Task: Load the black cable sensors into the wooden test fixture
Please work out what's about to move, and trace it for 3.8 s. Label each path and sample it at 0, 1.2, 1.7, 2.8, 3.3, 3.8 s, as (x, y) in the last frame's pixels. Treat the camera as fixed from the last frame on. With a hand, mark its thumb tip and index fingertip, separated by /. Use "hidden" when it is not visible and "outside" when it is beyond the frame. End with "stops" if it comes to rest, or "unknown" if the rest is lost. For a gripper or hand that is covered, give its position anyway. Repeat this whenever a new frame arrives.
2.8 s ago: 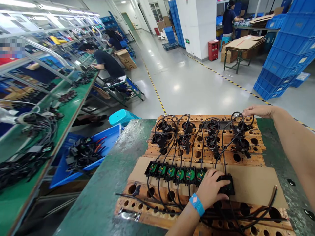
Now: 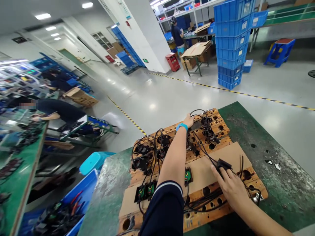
black sensor module with cable: (224, 167) (222, 165) (220, 170) (211, 168) (214, 167) (204, 173)
black sensor module with cable: hidden (218, 179) (212, 170) (206, 167) stops
right hand: (227, 182)/(212, 168) (227, 178)/(218, 170) (228, 173)/(225, 162) (210, 180)/(210, 176) (221, 177)/(215, 180) (207, 183)/(204, 177)

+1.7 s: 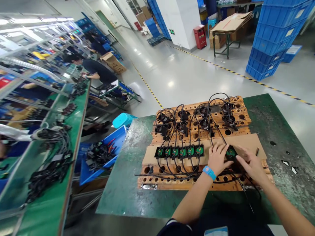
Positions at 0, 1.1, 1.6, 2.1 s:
black sensor module with cable: (232, 153) (222, 150) (225, 150) (216, 151)
left hand: (233, 164)/(228, 146) (246, 219)/(258, 223) (158, 206)/(167, 196) (184, 171)/(184, 162)
right hand: (239, 158)/(238, 148) (220, 159)/(219, 156) (231, 159)/(222, 161) (217, 161)/(215, 155)

